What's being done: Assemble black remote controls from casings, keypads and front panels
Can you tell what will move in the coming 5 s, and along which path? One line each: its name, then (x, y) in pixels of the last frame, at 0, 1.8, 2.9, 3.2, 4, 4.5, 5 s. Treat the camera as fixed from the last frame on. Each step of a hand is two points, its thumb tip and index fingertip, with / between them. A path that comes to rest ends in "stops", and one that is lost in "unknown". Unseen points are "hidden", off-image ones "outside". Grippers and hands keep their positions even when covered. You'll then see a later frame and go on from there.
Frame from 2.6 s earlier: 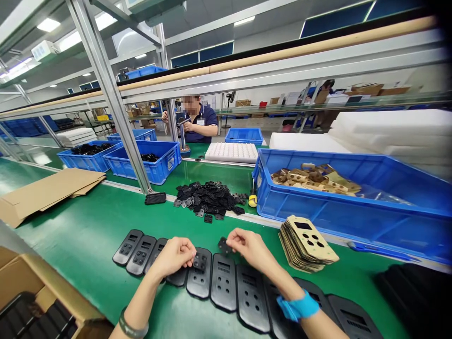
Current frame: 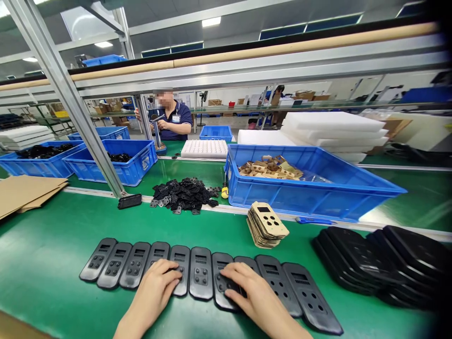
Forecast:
black rubber keypad: (174, 270) (194, 231) (216, 263) (223, 272) (276, 281) (275, 288) (271, 287)
left hand: (176, 277)/(184, 277) (195, 227)/(196, 226) (226, 263)/(226, 253) (225, 273)/(227, 264) (255, 294)/(266, 288) (255, 296)/(262, 293) (255, 301)/(261, 287)
right hand: (231, 288)/(220, 278) (234, 274)/(224, 270) (270, 293)/(250, 283) (262, 304)/(255, 289) (284, 276)/(274, 274) (289, 283)/(274, 278) (300, 291)/(293, 273)

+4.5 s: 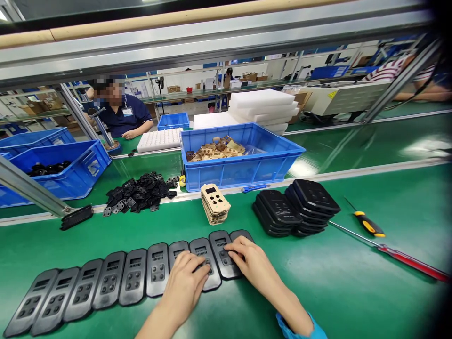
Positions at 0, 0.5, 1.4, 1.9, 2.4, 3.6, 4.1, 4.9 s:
black rubber keypad: hidden hidden hidden hidden (168, 197) (170, 216) (247, 266) (248, 266)
left hand: (206, 274)/(212, 268) (206, 278)/(211, 263) (205, 280)/(201, 267) (189, 276)/(183, 279) (186, 271)/(193, 271) (179, 269)/(186, 271) (198, 279)/(206, 271) (229, 289)/(233, 262)
right hand: (233, 250)/(223, 250) (241, 254)/(236, 240) (241, 265)/(240, 246) (190, 229)/(188, 228) (170, 200)/(172, 195) (177, 210)/(176, 217) (251, 251)/(248, 259) (248, 266)/(237, 255)

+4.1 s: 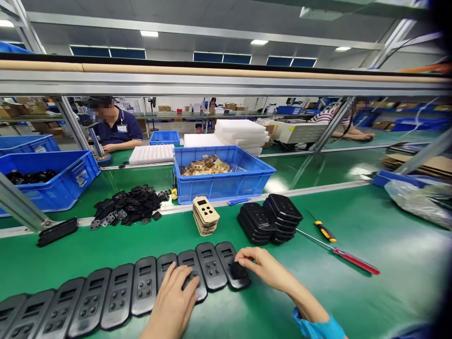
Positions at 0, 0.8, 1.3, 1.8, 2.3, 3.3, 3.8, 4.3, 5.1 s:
black remote casing: (211, 266) (211, 266) (212, 265) (167, 268) (165, 260) stops
black remote casing: (232, 265) (232, 265) (234, 264) (188, 261) (189, 266) (189, 266) (191, 261) (191, 253) (186, 259)
black rubber keypad: (237, 270) (238, 272) (236, 270) (214, 269) (188, 267) (189, 268) (190, 268) (192, 262) (187, 270)
black front panel: (206, 210) (206, 210) (206, 210) (206, 210) (204, 210) (218, 241) (246, 224) (215, 250) (211, 255)
tan backing paper: hidden hidden hidden hidden hidden (192, 252) (183, 218) stops
left hand: (193, 289)/(200, 280) (221, 298)/(224, 270) (236, 320)/(232, 281) (203, 293)/(204, 266) (177, 254)/(182, 237) (181, 248)/(178, 258) (195, 284)/(184, 231) (201, 281)/(172, 231) (180, 258)/(176, 238)
right hand: (240, 258)/(237, 266) (237, 274)/(227, 264) (240, 278)/(234, 262) (211, 269)/(202, 249) (217, 219)/(206, 213) (225, 251)/(210, 224) (265, 219)/(241, 208) (222, 225)/(198, 227) (219, 230)/(199, 224)

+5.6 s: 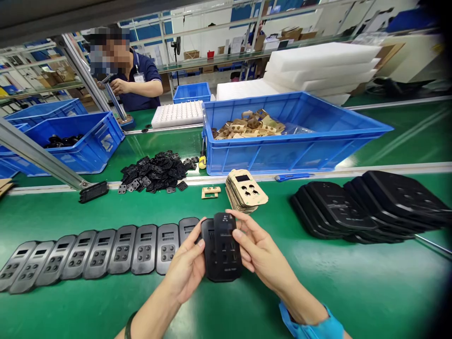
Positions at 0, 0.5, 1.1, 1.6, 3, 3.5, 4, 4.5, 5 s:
black remote casing: (215, 250) (218, 249) (216, 249) (217, 252) (262, 277) (338, 305) stops
black front panel: (227, 247) (219, 248) (216, 249) (218, 252) (262, 277) (338, 305) stops
black front panel: (247, 188) (247, 188) (247, 188) (247, 188) (247, 188) (243, 186) (216, 234) (217, 262) (290, 222)
left hand: (207, 239)/(206, 218) (206, 239)/(206, 219) (207, 238)/(211, 221) (213, 247)/(211, 223) (226, 266)/(207, 225) (199, 244)/(216, 238) (201, 238)/(201, 235) (207, 255)/(200, 258) (201, 241)/(199, 250)
right hand: (233, 228)/(227, 212) (224, 234)/(219, 218) (223, 237)/(217, 218) (222, 237)/(217, 221) (245, 238)/(237, 225) (252, 204)/(242, 193) (236, 225)/(228, 206) (213, 288)/(202, 239) (325, 237)/(281, 199)

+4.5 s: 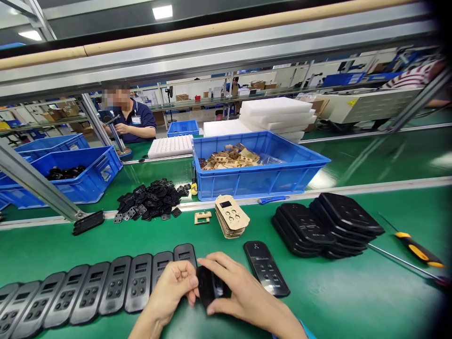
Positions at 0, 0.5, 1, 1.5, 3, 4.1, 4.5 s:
black remote casing: (185, 259) (185, 259) (189, 268) (199, 263) (206, 271) stops
black front panel: (210, 285) (265, 240) (263, 236) (241, 259) (207, 270) (207, 273) (207, 273)
tan backing paper: hidden (218, 260) (181, 225) stops
left hand: (200, 277)/(195, 284) (195, 263)/(193, 274) (203, 268)/(190, 243) (204, 281)/(185, 237) (197, 261)/(198, 252) (204, 267)/(203, 255) (205, 274)/(200, 252)
right hand: (208, 316)/(196, 263) (286, 249)/(257, 221) (276, 237)/(255, 214) (259, 251)/(230, 231) (215, 254)/(211, 242) (212, 259)/(211, 239) (213, 258)/(210, 246)

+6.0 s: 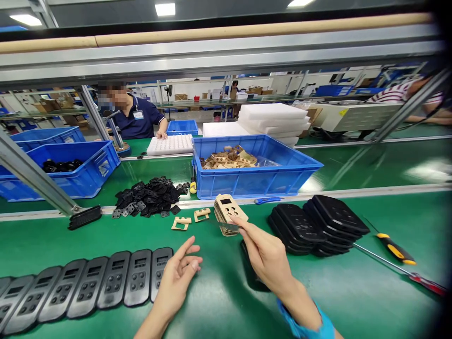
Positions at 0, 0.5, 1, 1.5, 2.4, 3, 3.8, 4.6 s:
black remote casing: (161, 273) (161, 273) (161, 273) (162, 271) (202, 269) (205, 270) stops
black rubber keypad: (160, 278) (160, 278) (160, 278) (173, 276) (202, 273) hidden hidden hidden
black front panel: (230, 225) (206, 270) (230, 247) (255, 234) (233, 262) (208, 268) (207, 269) (207, 271)
tan backing paper: hidden hidden (208, 256) (190, 227) stops
left hand: (198, 259)/(195, 238) (196, 255)/(193, 267) (196, 253)/(194, 266) (181, 255)/(176, 235) (202, 266)/(200, 246) (197, 257)/(199, 249) (199, 257)/(201, 249) (205, 268)/(202, 248)
right hand: (242, 231)/(227, 216) (203, 292)/(195, 248) (236, 261)/(223, 230) (269, 235)/(254, 216) (247, 242)/(222, 229) (214, 253)/(211, 239) (211, 254)/(208, 241) (212, 256)/(209, 242)

